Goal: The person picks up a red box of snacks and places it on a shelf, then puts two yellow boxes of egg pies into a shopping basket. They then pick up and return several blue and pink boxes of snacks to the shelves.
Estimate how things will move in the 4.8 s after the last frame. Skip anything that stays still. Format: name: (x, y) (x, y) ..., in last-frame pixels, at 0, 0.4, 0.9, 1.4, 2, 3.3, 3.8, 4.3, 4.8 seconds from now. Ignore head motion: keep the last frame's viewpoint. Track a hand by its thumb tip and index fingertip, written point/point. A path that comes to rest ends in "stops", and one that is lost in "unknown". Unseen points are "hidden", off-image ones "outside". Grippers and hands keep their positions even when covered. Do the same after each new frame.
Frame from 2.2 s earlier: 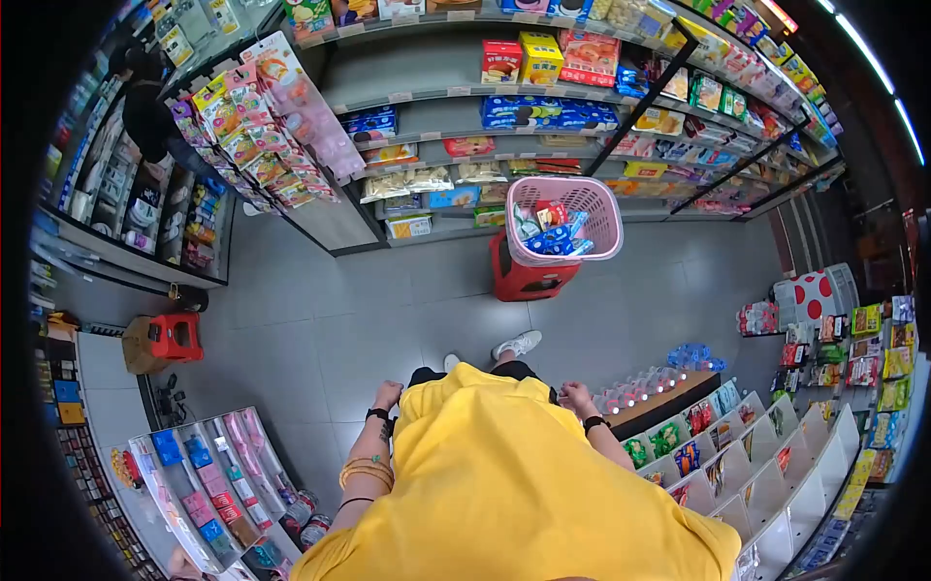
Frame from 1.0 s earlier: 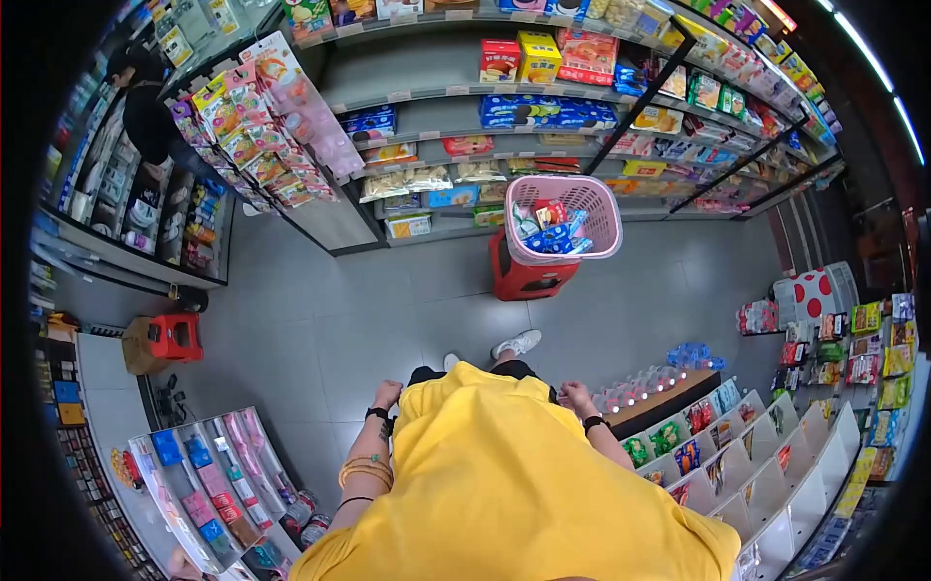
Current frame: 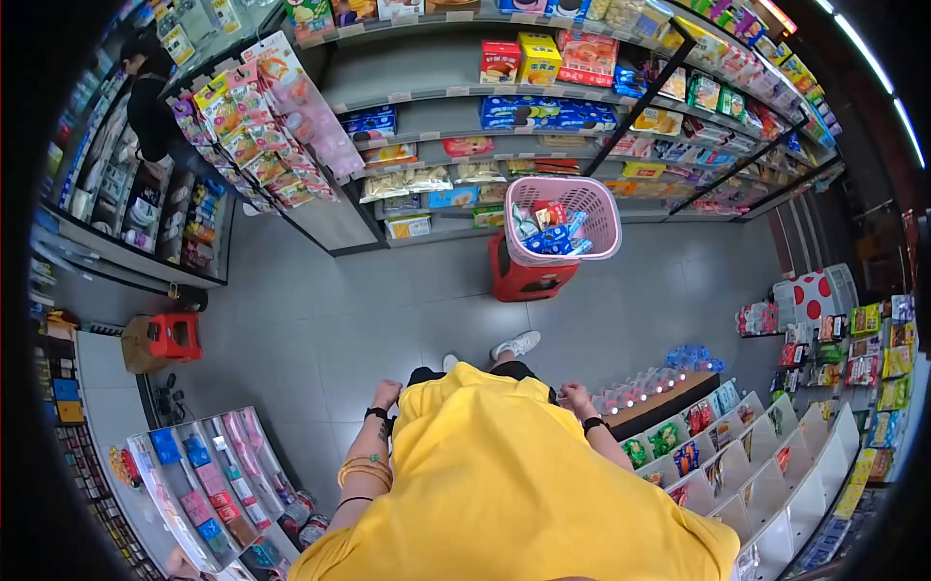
left hand: (400, 385)/(398, 390) (400, 385)/(397, 387) (399, 384)/(398, 389) (399, 384)/(398, 388) (400, 385)/(400, 391) (400, 380)/(397, 385) (402, 385)/(400, 390) (402, 388)/(402, 398) (399, 362)/(392, 372)
right hand: (562, 387)/(561, 386) (561, 384)/(559, 385) (561, 386)/(561, 385) (560, 386)/(560, 383) (561, 386)/(559, 384) (561, 385)/(560, 388) (562, 386)/(560, 386) (565, 374)/(564, 369) (634, 438)/(654, 397)

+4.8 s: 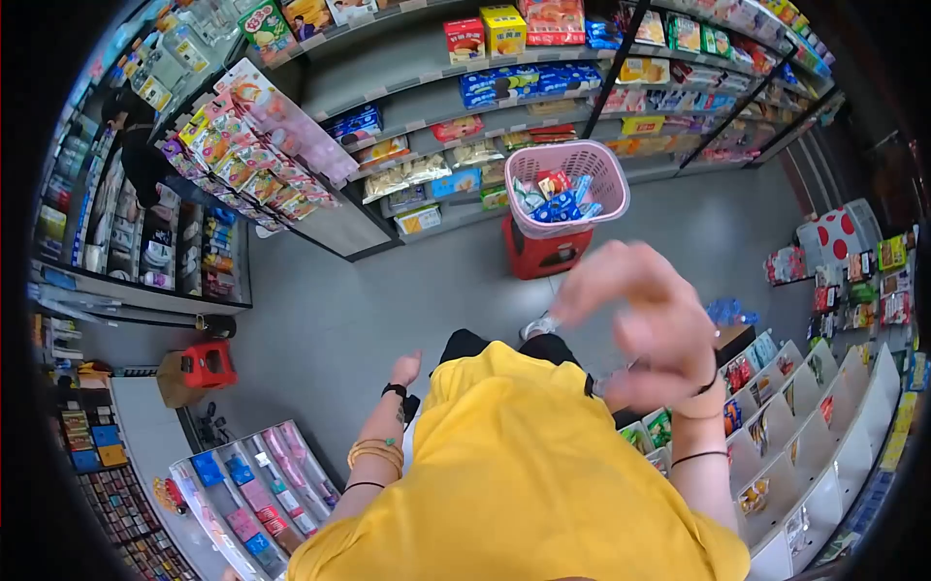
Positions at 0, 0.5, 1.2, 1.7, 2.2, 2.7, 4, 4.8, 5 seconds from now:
left hand: (419, 352)/(415, 362) (420, 386)/(412, 396) (429, 368)/(424, 375) (432, 364)/(428, 374) (452, 332)/(450, 341) (468, 339)/(466, 348) (491, 342)/(489, 351) (459, 271)/(459, 279) (463, 296)/(462, 304)
right hand: (610, 389)/(604, 326) (567, 474)/(652, 545) (503, 246)/(474, 203) (611, 329)/(611, 329) (615, 276)/(616, 268) (614, 209)/(629, 189) (619, 208)/(631, 187) stops

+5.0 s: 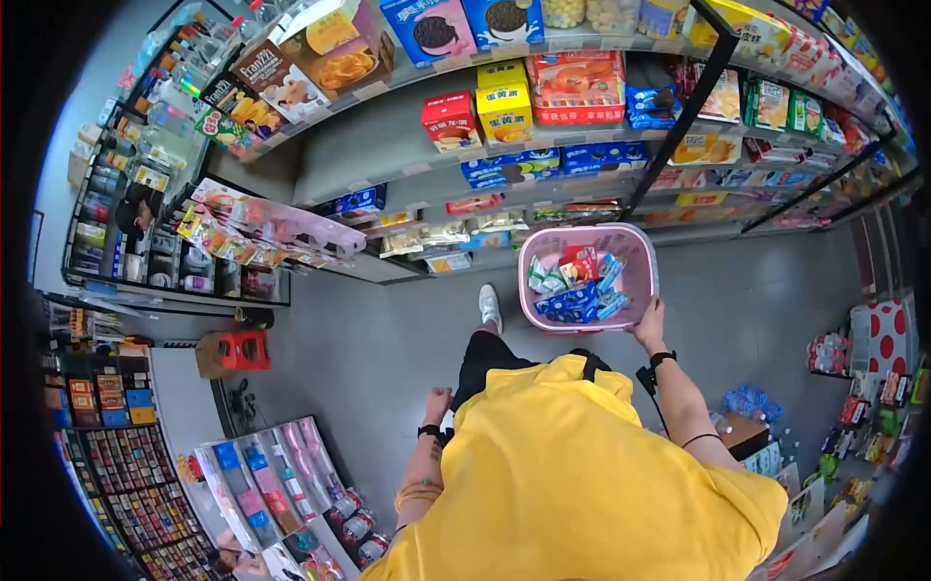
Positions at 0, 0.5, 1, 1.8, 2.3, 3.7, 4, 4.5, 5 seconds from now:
left hand: (450, 389)/(450, 393) (459, 425)/(458, 430) (460, 409)/(461, 415) (459, 413)/(460, 418) (462, 413)/(462, 419) (468, 411)/(466, 416) stops

